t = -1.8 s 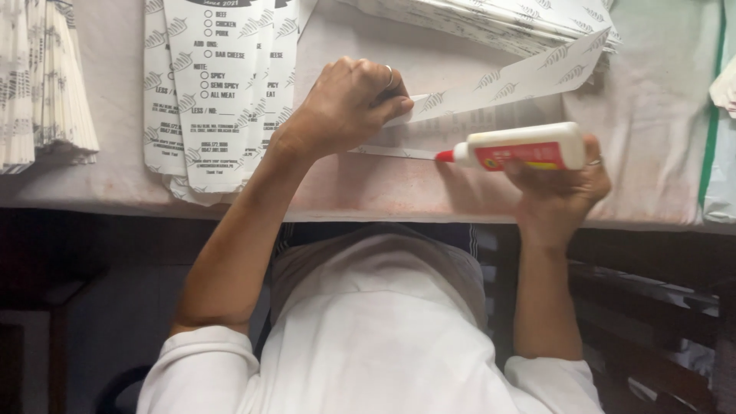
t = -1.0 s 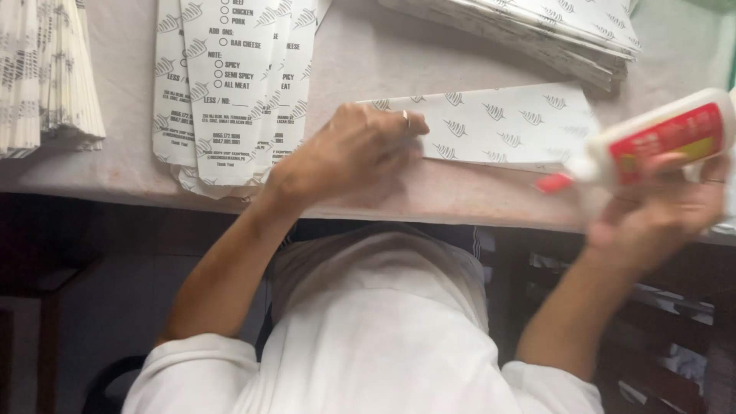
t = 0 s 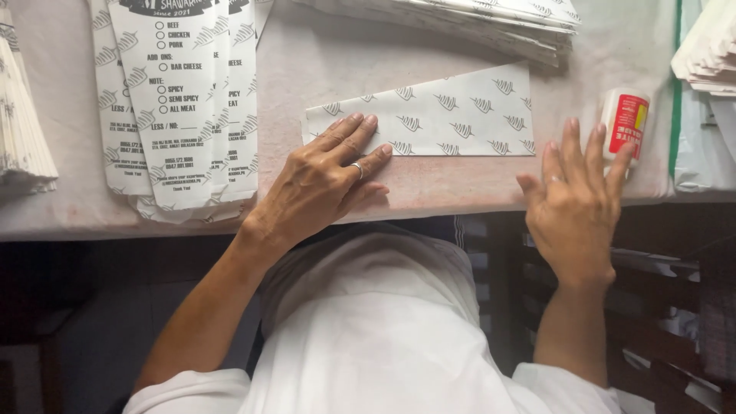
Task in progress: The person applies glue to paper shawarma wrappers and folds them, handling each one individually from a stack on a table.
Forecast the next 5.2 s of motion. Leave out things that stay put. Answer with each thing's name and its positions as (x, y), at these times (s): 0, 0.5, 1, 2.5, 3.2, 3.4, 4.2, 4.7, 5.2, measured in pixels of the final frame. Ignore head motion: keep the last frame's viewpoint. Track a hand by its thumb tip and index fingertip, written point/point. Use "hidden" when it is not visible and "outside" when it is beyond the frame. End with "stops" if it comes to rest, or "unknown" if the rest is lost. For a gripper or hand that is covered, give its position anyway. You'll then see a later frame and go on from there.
white glue bottle with red nozzle: (624, 127) (624, 127) (624, 127) (623, 136) (520, 147) (530, 145) (589, 149) (420, 145) (460, 127)
printed paper shawarma wrapper: (428, 117) (427, 120) (424, 121) (185, 84) stops
printed paper shawarma wrapper: (483, 7) (483, 7) (483, 7) (435, 124) (459, 116) (456, 114) (449, 116) (435, 96) (424, 107)
left hand: (386, 186)/(386, 147) (337, 171)/(335, 147) (428, 189)/(378, 92) (373, 159)/(381, 133) (378, 116)/(367, 122) (378, 115)/(367, 121) (372, 108)/(367, 115) (367, 94)/(365, 104) (374, 103)/(361, 128)
right hand: (515, 174)/(548, 146) (462, 138)/(494, 70) (458, 150)/(512, 72) (600, 134)/(664, 104) (503, 159)/(549, 146) (514, 159)/(559, 145) (570, 161)/(623, 149) (420, 158)/(460, 142) (538, 143)/(527, 110)

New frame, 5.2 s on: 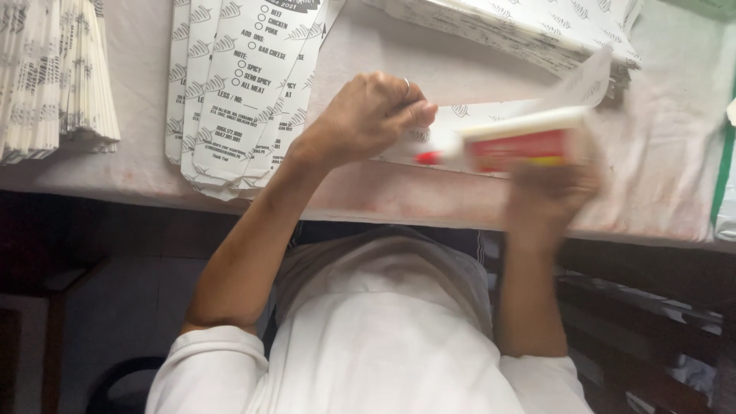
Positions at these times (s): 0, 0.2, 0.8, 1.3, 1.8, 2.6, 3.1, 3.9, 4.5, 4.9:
white glue bottle with red nozzle: (515, 143) (682, 159) (682, 186) (682, 186) (682, 186) (682, 186) (682, 186) (707, 190) (575, 171) (687, 202)
printed paper shawarma wrapper: (483, 118) (488, 141) (484, 134) (490, 135) (470, 137) (482, 146) (259, 61) (254, 63) stops
printed paper shawarma wrapper: (535, 20) (535, 20) (535, 20) (535, 20) (535, 20) (535, 20) (511, 81) (490, 135) (505, 122) (508, 125)
left hand: (433, 108)/(413, 131) (436, 180)/(434, 148) (447, 214)/(453, 155) (446, 216)/(449, 151) (546, 197)/(540, 119) (471, 234)/(488, 146) (212, 36)/(189, 8) (419, 149)/(427, 150) (423, 121)/(413, 125) (421, 117)/(414, 122)
right hand: (588, 168)/(580, 134) (718, 153)/(734, 143) (460, 231)/(494, 156) (440, 225)/(447, 144) (537, 144)/(573, 94) (581, 37)/(602, 8) (538, 113)/(532, 97) (728, 199)/outside (564, 179)/(607, 170) (673, 204)/(732, 200)

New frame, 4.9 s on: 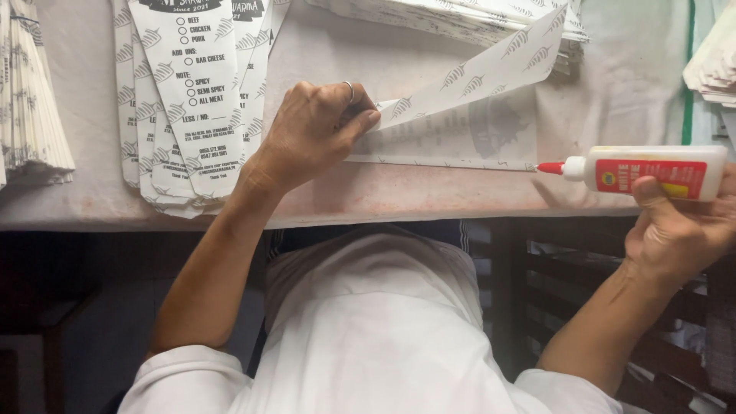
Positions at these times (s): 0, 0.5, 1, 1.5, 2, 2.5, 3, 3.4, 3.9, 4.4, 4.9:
white glue bottle with red nozzle: (646, 171) (563, 160) (372, 148) (629, 134) (625, 149) (644, 157) stops
printed paper shawarma wrapper: (454, 115) (443, 111) (435, 95) (443, 127) (434, 129) (433, 125) (432, 124) (439, 128) (426, 126) (436, 127) (441, 136)
left hand: (375, 115)/(370, 120) (371, 105)/(369, 114) (372, 98)/(365, 109) (386, 139)/(372, 140) (407, 192)/(408, 145) (410, 194)/(411, 147) (388, 205)/(383, 141) (479, 189)/(428, 100) (403, 168)/(337, 80) (447, 204)/(427, 124) (439, 228)/(419, 138)
right hand: (635, 174)/(691, 164) (558, 166)/(604, 159) (405, 151)/(437, 132) (669, 134)/(690, 117) (649, 138)/(670, 111) (498, 197)/(527, 128) (470, 136)/(478, 78) (466, 149)/(492, 80) (464, 155)/(497, 76) (431, 205)/(437, 110) (521, 88)/(540, 86)

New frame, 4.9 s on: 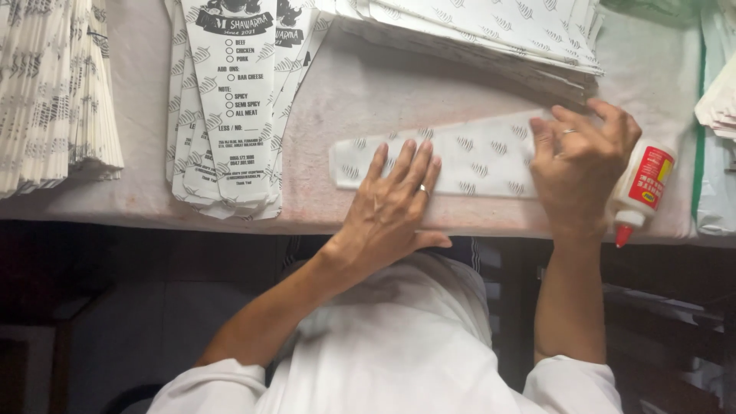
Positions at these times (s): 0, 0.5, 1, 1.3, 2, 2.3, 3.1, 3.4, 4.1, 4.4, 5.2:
white glue bottle with red nozzle: (644, 185) (644, 185) (644, 185) (644, 183) (537, 166) (568, 170) (526, 165) (417, 155) (596, 139) (636, 159) (626, 161)
printed paper shawarma wrapper: (458, 158) (319, 94) (242, 91) stops
printed paper shawarma wrapper: (489, 28) (484, 19) (429, 140) (443, 140) (461, 132) (456, 133) (449, 127) (430, 115) (433, 137) (428, 145) (435, 138)
left hand: (452, 244)/(437, 158) (268, 100)/(251, 141) (325, 114)/(324, 107) (402, 152)/(398, 147) (389, 128)/(386, 128) (389, 128)/(385, 128) (385, 116)/(379, 121) (382, 109)/(377, 115) (381, 153)/(386, 136) (384, 190)/(397, 163) (388, 190)/(398, 164)
right hand: (536, 117)/(553, 117) (495, 71)/(509, 22) (596, 152)/(593, 154) (631, 175)/(698, 157) (509, 176)/(558, 173) (549, 177)/(597, 177) (521, 173)/(564, 173) (428, 163)/(468, 157) (612, 142)/(661, 139) (638, 149)/(668, 130) (492, 164)/(490, 164)

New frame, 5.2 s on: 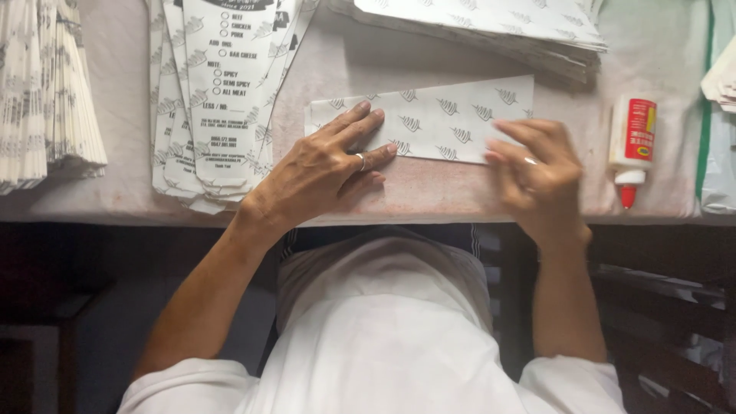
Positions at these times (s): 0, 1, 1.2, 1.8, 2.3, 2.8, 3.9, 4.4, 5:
white glue bottle with red nozzle: (634, 140) (634, 140) (634, 140) (634, 140) (634, 140) (632, 135) (663, 155) (621, 151) (429, 140)
printed paper shawarma wrapper: (431, 122) (436, 122) (433, 122) (433, 172) (211, 67) (209, 73) stops
printed paper shawarma wrapper: (489, 15) (489, 15) (489, 15) outside (448, 123) (462, 122) (477, 114) (471, 113) (461, 98)
left hand: (384, 178)/(393, 150) (491, 182)/(454, 88) (417, 170)/(343, 83) (433, 216)/(432, 159) (185, 51)/(140, 16) (410, 151)/(419, 133) (403, 116)/(394, 121) (398, 107)/(398, 115) (397, 95)/(392, 106)
right hand: (491, 148)/(489, 147) (475, 156)/(511, 79) (474, 155)/(513, 77) (487, 56)/outside (457, 157)/(463, 129) (634, 131)/(648, 126) (659, 157)/(707, 137) (614, 157)/(675, 141) (429, 154)/(463, 139)

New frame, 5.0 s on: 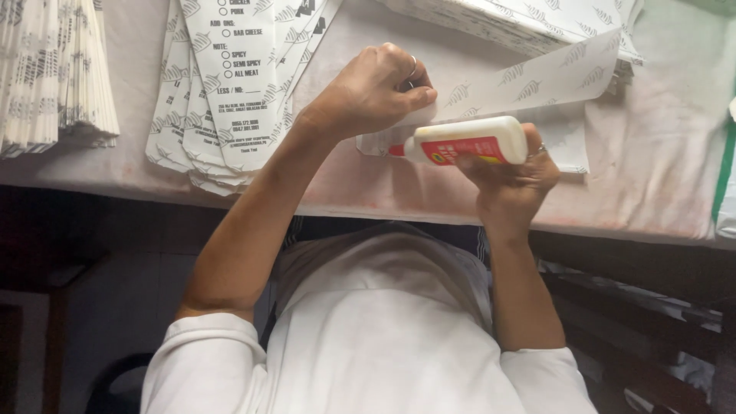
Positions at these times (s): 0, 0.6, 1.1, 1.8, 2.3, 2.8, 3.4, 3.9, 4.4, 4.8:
white glue bottle with red nozzle: (466, 143) (699, 153) (681, 165) stops
printed paper shawarma wrapper: (495, 101) (485, 125) (488, 124) (490, 126) (485, 128) (472, 126) (468, 128) (471, 126) (482, 129) (482, 127)
left hand: (429, 92)/(422, 103) (441, 147)/(435, 138) (444, 142)/(445, 121) (436, 151)/(434, 127) (433, 149)/(432, 123) (500, 148)/(518, 103) (413, 155)/(367, 85) (458, 177)/(448, 114) (447, 205)/(442, 123) (454, 222)/(469, 145)
right hand: (458, 156)/(495, 144) outside/(710, 147) (541, 170)/(543, 156) (531, 152)/(533, 148) (536, 134)/(534, 87) (516, 147)/(532, 86) (513, 149)/(549, 82) (447, 178)/(470, 97) (430, 230)/(459, 141) (543, 204)/(596, 150)

